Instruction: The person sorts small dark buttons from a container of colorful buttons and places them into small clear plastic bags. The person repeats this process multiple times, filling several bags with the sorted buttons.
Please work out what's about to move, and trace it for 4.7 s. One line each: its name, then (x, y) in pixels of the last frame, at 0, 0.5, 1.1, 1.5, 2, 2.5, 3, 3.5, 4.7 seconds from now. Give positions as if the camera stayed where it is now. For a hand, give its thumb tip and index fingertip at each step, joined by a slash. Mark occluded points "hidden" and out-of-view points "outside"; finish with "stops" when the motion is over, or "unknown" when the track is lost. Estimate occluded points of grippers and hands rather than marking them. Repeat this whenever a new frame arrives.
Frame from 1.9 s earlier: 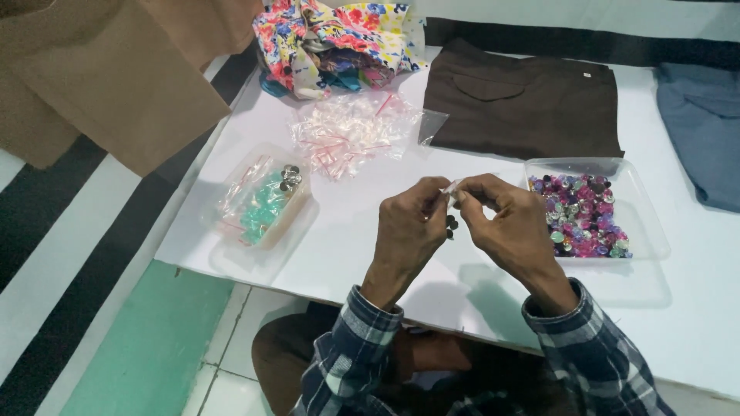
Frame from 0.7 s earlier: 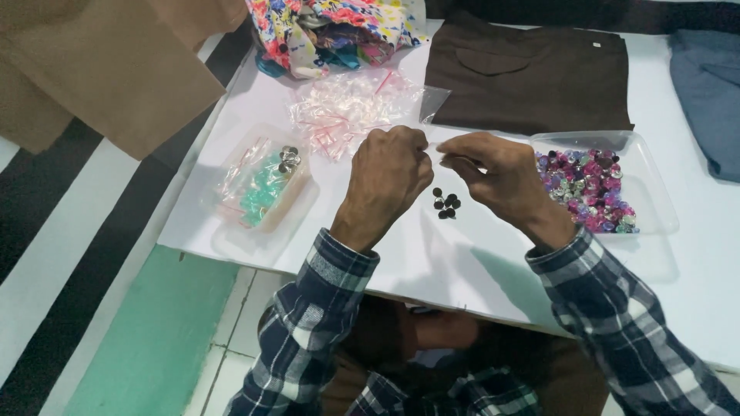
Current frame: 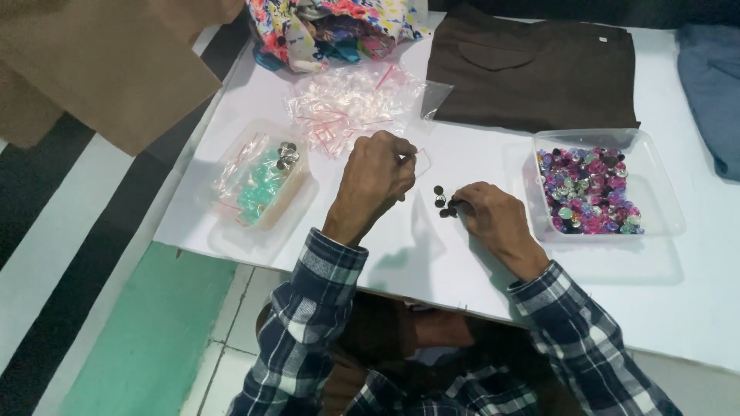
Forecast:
small clear zip bag: (421, 165) (418, 167) (428, 184) (424, 166) (428, 181) (411, 168) (426, 182) (410, 172) (410, 182)
small dark button: (457, 204) (457, 204) (457, 204) (457, 204) (456, 177) hidden hidden hidden hidden
small dark button: (452, 211) (452, 211) (452, 211) (452, 211) (452, 211) (452, 211) (444, 175) hidden hidden
left hand: (408, 160)/(417, 153) (402, 164)/(408, 162) (419, 159)/(426, 166) (406, 152)/(413, 155) (415, 169)/(419, 176) (394, 161)/(399, 166) (409, 169)/(415, 171) (399, 162)/(402, 164) (396, 164)/(396, 176)
right hand: (463, 206)/(456, 197) (470, 197)/(466, 187) (436, 179)/(431, 175) (468, 190)/(459, 175) (468, 182)/(461, 174) (465, 205)/(460, 197) (450, 177)/(444, 169) (459, 199)/(455, 187) (441, 212)/(434, 202)

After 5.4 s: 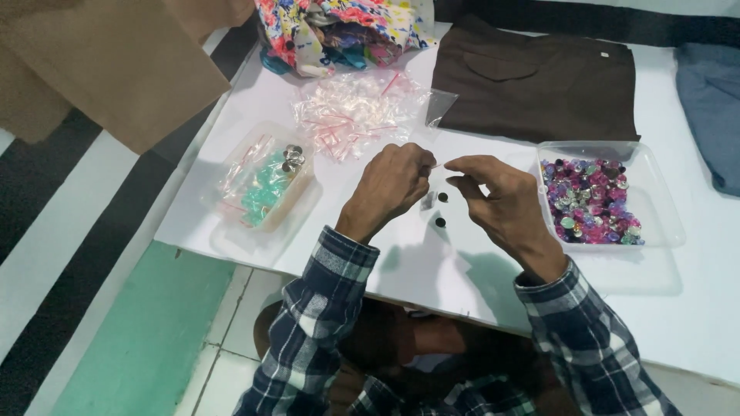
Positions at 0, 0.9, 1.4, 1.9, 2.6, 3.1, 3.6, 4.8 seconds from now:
small clear zip bag: (430, 188) (426, 188) (421, 190) (428, 191) (457, 196) (449, 198) (430, 205) (244, 196)
small dark button: (443, 196) (432, 165) hidden hidden hidden hidden hidden hidden
small dark button: (441, 222) (441, 222) (441, 221) (437, 168) hidden hidden hidden hidden
left hand: (420, 163)/(419, 177) (416, 164)/(414, 178) (410, 166)/(409, 178) (423, 170)/(422, 181) (444, 180)/(456, 166) (453, 187)/(452, 172) (432, 190)/(438, 189) (214, 171)/(219, 161)
right hand: (457, 179)/(447, 164) (447, 175)/(433, 170) (450, 225)/(440, 212) (449, 175)/(440, 171) (462, 179)/(461, 173) (454, 182)/(454, 178) (445, 192)/(445, 185) (270, 179)/(267, 162)

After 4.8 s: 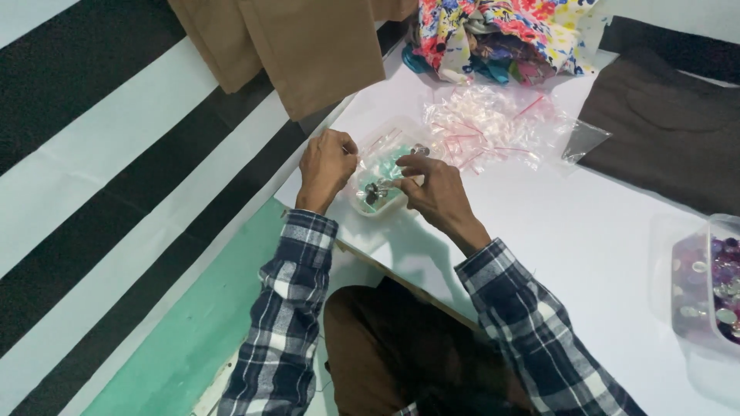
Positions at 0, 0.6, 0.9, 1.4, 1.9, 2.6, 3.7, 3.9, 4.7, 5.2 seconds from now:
small clear zip bag: (372, 188) (374, 193) (376, 195) (380, 194) (376, 196) (375, 200) (366, 203) stops
left hand: (348, 158)/(354, 149) (361, 181)/(361, 181) (365, 184)/(360, 187) (372, 182)/(368, 184) (364, 187)/(366, 180) (364, 190)/(363, 185) (711, 290)/(723, 297) (702, 282)/(707, 287) (732, 281)/outside (693, 297)/(704, 297)
right hand: (400, 179)/(399, 162) (389, 200)/(386, 184) (388, 201)/(389, 185) (393, 200)/(390, 180) (393, 199)/(393, 181) (389, 203)/(398, 181) outside outside outside outside

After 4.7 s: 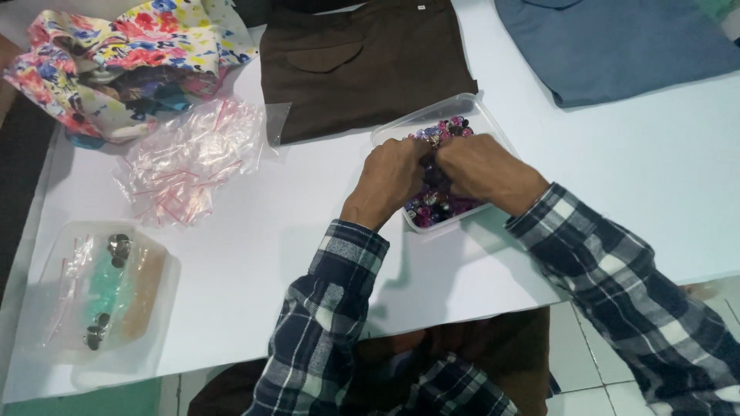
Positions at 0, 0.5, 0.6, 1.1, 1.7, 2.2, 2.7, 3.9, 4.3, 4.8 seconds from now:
left hand: (417, 167)/(428, 161) (414, 191)/(422, 185) (414, 189)/(427, 190) (420, 180)/(435, 176) (422, 170)/(435, 154) (414, 174)/(431, 161) (417, 179)/(432, 165) (413, 182)/(422, 158) (431, 178)/(439, 147) (437, 167)/(443, 154)
right hand: (459, 178)/(446, 166) (467, 158)/(457, 156) (463, 158)/(454, 155) (469, 183)/(463, 181) (464, 153)/(454, 149) (469, 165)/(460, 154) (452, 178)/(452, 169) (444, 184)/(455, 182) (444, 160)/(426, 158) (445, 151)/(449, 180)

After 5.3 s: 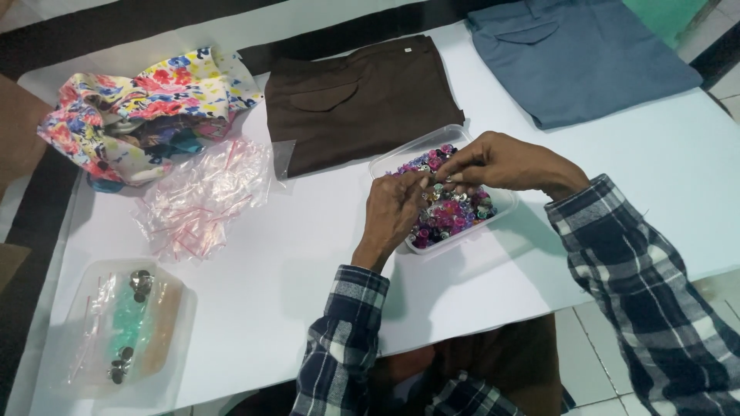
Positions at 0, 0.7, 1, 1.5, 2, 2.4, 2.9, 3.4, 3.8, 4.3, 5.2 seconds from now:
small dark button: hidden (425, 172) (369, 200) (315, 250) stops
small dark button: hidden (428, 168) (374, 200) (322, 247) stops
small dark button: hidden hidden hidden hidden hidden hidden hidden hidden (442, 179) (370, 208) (316, 266)
small dark button: hidden hidden hidden hidden hidden hidden hidden (462, 176) (447, 181) (372, 209) (329, 262)
left hand: (428, 182)/(438, 176) (422, 177)/(428, 163) (365, 205)/(366, 198) (319, 252)/(317, 244) (315, 238)/(307, 226) (414, 201)/(419, 193) (438, 191)/(445, 197) (441, 186)/(451, 191) (439, 186)/(449, 182) (366, 212)/(360, 228) (306, 277)/(311, 271)
right hand: (455, 177)/(436, 178) (434, 172)/(423, 165) (376, 202)/(362, 193) (328, 250)/(330, 250) (452, 193)/(441, 192) (436, 194)/(427, 193) (465, 171)/(456, 162) (470, 180)/(457, 171) (457, 188)/(447, 170) (376, 212)/(368, 196) (333, 261)/(329, 251)

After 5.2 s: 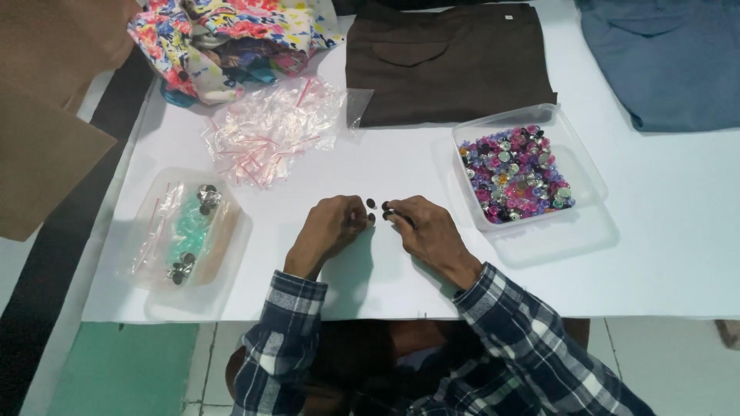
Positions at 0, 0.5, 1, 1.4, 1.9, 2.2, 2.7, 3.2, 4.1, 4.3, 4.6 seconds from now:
left hand: (359, 225)/(365, 221) (421, 199)/(422, 191) (503, 175)/(518, 153) (511, 172)/(523, 157) (501, 167)/(516, 157) (504, 166)/(516, 158) (503, 169)/(513, 157) (499, 166)/(509, 157) (508, 151)/(520, 141) (509, 149)/(521, 138) (502, 156)/(515, 144)
right hand: (392, 215)/(387, 205) (546, 173)/(531, 167) (525, 165)/(516, 157) (544, 163)/(527, 157) (531, 167)/(517, 159) (535, 161)/(522, 154) (532, 176)/(532, 169) (530, 179)/(536, 177) (530, 154)/(518, 146) (536, 139)/(523, 129) (554, 183)/(542, 175)

